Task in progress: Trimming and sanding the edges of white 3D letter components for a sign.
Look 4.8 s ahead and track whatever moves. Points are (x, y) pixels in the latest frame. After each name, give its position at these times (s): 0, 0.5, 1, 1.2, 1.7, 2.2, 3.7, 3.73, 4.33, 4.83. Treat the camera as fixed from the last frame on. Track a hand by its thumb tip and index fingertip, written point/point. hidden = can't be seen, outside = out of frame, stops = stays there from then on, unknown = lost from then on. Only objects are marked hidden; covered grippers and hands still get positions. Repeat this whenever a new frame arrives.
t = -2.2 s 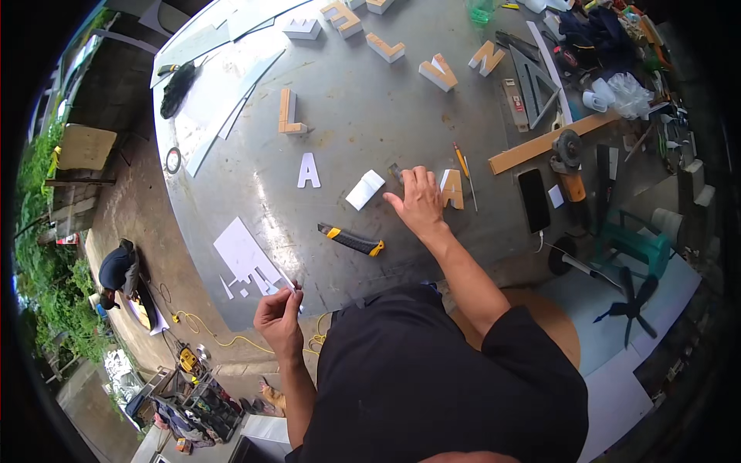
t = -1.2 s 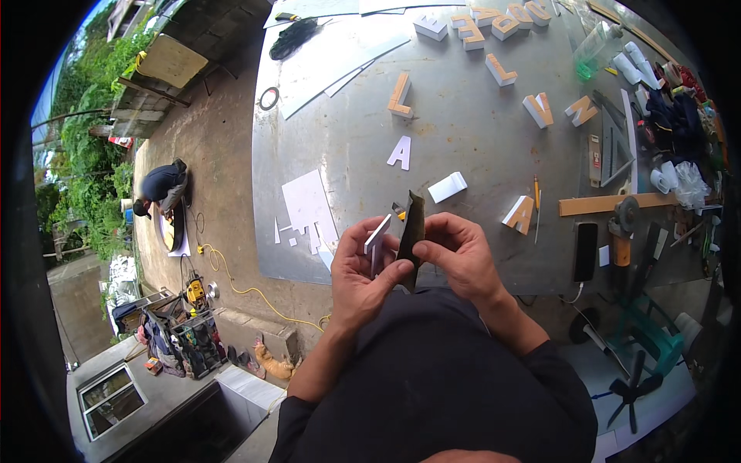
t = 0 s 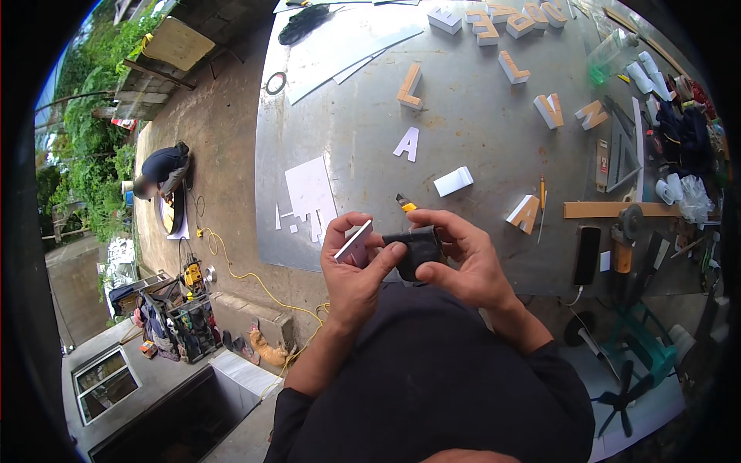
black sandpaper piece: (415, 250) (412, 249) (449, 231) (444, 235) (318, 282) (260, 312) (262, 309) (265, 309) (251, 359) (217, 325)
flat white letter T cutout: (354, 244) (349, 247) (351, 258) (348, 270) (323, 285) (279, 293) (256, 334) (261, 334) (253, 362) (225, 350)
left hand: (399, 247)/(368, 212) (397, 248)/(362, 209) (360, 261)/(372, 225) (358, 271)/(368, 236) (341, 271)/(330, 257) (289, 285)/(278, 272) (258, 335)/(240, 298) (264, 336)/(245, 300) (257, 362)/(241, 341) (225, 357)/(223, 335)
right hand: (419, 257)/(413, 220) (411, 257)/(400, 231) (455, 240)/(442, 215) (460, 242)/(439, 215) (339, 298)/(307, 275) (276, 314)/(249, 299) (276, 309)/(236, 302) (278, 308)/(238, 302) (263, 370)/(240, 374) (230, 342)/(209, 344)

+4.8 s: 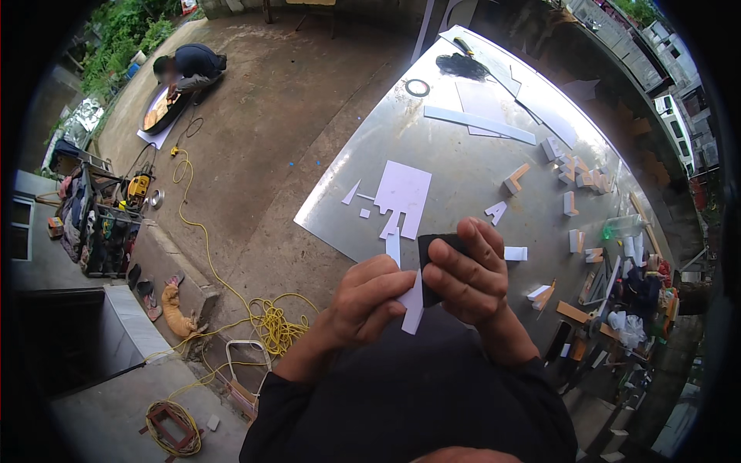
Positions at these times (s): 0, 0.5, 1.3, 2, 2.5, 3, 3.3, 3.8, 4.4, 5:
black sandpaper piece: (435, 264) (403, 229) (408, 227) (387, 220) (385, 243) (413, 197) (377, 226) (406, 152) (364, 228) (343, 222)
flat white letter T cutout: (412, 302) (398, 300) (398, 295) (393, 289) (388, 299) (395, 287) (383, 299) (390, 290) (408, 275) (399, 285)
left hand: (411, 312)/(417, 280) (399, 298)/(408, 270) (400, 291)/(408, 266) (388, 297)/(399, 271) (391, 295)/(402, 269) (392, 290)/(404, 266) (383, 288)/(395, 261) (381, 299)/(387, 268) (405, 287)/(394, 253) (396, 286)/(393, 256)
right hand: (422, 293)/(411, 283) (423, 273)/(408, 263) (426, 263)/(409, 256) (410, 274)/(395, 268) (411, 278)/(396, 278) (413, 264)/(397, 260) (406, 261)/(386, 259) (456, 184)/(429, 158) (437, 271)/(425, 251) (411, 275)/(386, 263)

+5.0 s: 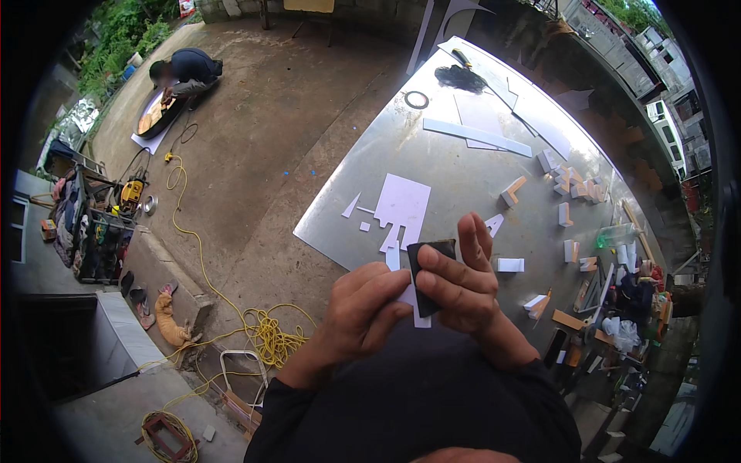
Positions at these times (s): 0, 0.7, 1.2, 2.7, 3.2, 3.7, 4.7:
black sandpaper piece: (430, 275) (431, 267) (437, 243) (454, 295) (467, 298) (486, 296) (486, 296)
flat white letter T cutout: (415, 303) (414, 292) (413, 285) (459, 265) (465, 265) (451, 260) (531, 283)
white 3D letter T with brown face: (511, 265) (511, 265) (511, 265) (511, 265) (511, 265) (511, 265) (555, 287)
left hand: (412, 303)/(409, 275) (409, 289)/(414, 263) (408, 285)/(414, 260) (455, 277)/(451, 255) (464, 275)/(461, 259) (454, 274)/(452, 256) (531, 297)/(536, 274)
right hand: (426, 293)/(405, 283) (424, 277)/(405, 265) (426, 275)/(408, 261) (450, 291)/(458, 285) (457, 300)/(464, 292) (504, 275)/(526, 268) (552, 297)/(572, 282)

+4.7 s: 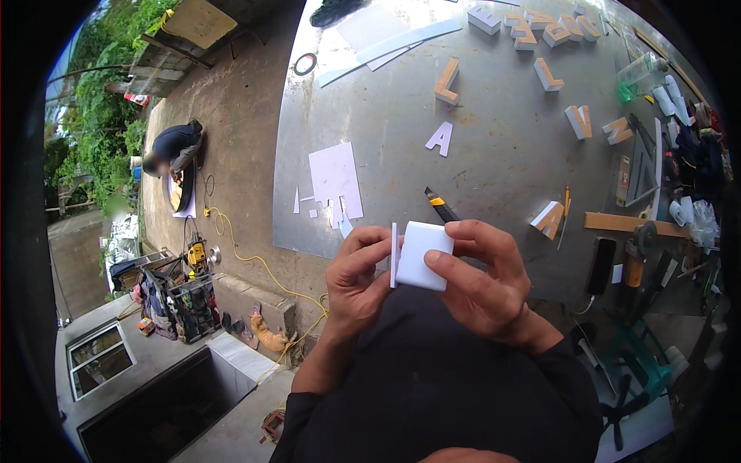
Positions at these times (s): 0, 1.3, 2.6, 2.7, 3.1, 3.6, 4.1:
flat white letter T cutout: (394, 255) (393, 289) (379, 256) (378, 256) (410, 280) (418, 279) (423, 286)
white 3D letter T with brown face: (424, 256) (432, 316) (397, 279) (397, 279) (377, 306) (382, 302) (385, 308)
left hand: (404, 273)/(401, 238) (411, 325)/(431, 289) (419, 313)/(406, 265) (420, 312)/(406, 264) (365, 340)/(392, 271) (357, 324)/(408, 279) (371, 339)/(404, 285)
right hand: (438, 267)/(432, 251) (413, 348)/(450, 278) (405, 287)/(390, 273) (404, 290)/(392, 274) (421, 332)/(489, 206) (404, 341)/(443, 220) (409, 343)/(418, 243)

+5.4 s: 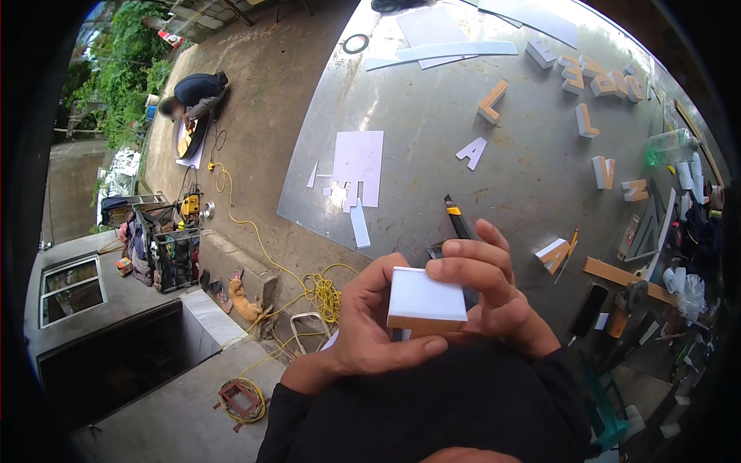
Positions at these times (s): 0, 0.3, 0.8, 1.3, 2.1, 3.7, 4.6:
flat white letter T cutout: (410, 270) (414, 272) (420, 276) (415, 244) (387, 252) (397, 268) (434, 264)
white 3D letter T with brown face: (426, 302) (427, 310) (385, 277) (389, 234) (372, 246) (394, 242) (408, 248)
left hand: (442, 345)/(422, 285) (440, 347)/(435, 281) (320, 270)/(425, 246) (394, 265)/(402, 216) (417, 274)/(356, 212) (421, 296)/(398, 218) (412, 275)/(389, 201)
right hand: (427, 332)/(489, 302) (418, 336)/(480, 273) (404, 326)/(498, 161) (419, 265)/(421, 193) (404, 273)/(383, 249) (398, 347)/(472, 193) (429, 259)/(434, 230)

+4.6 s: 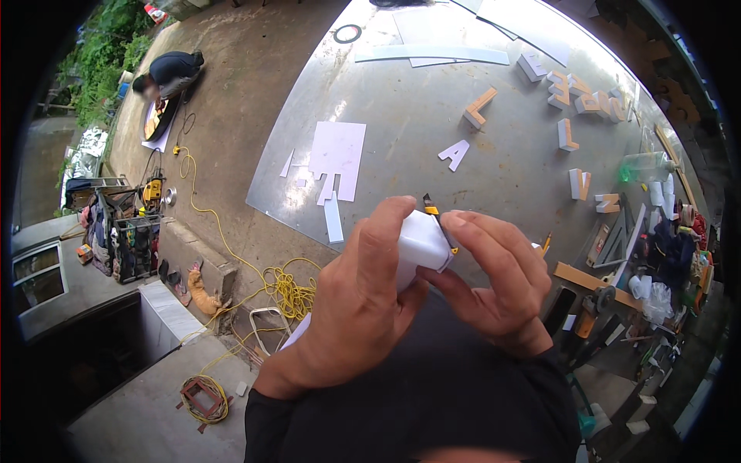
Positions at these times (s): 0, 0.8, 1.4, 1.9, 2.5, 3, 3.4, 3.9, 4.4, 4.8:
flat white letter T cutout: (446, 262) (397, 286) (425, 301) (441, 286) (418, 287) (349, 239) (301, 207) (261, 182) (295, 190) (298, 185)
white 3D letter T with brown face: (419, 244) (400, 253) (421, 269) (440, 256) (424, 258) (363, 211) (320, 180) (271, 155) (287, 171) (293, 162)
left hand: (413, 273)/(410, 193) (417, 322)/(404, 215) (436, 336)/(437, 238) (453, 325)/(452, 236) (430, 325)/(434, 234) (348, 283)/(382, 190) (282, 244)/(341, 153) (251, 226)/(311, 150) (305, 228)/(325, 147) (324, 208)/(296, 128)
right hand: (439, 256)/(453, 227) (449, 291)/(474, 235) (439, 305)/(455, 275) (459, 301)/(471, 260) (444, 304)/(464, 259) (385, 321)/(401, 298) (195, 352)/(167, 336) (273, 200)/(272, 159) (290, 197)/(296, 158) (307, 182)/(299, 154)

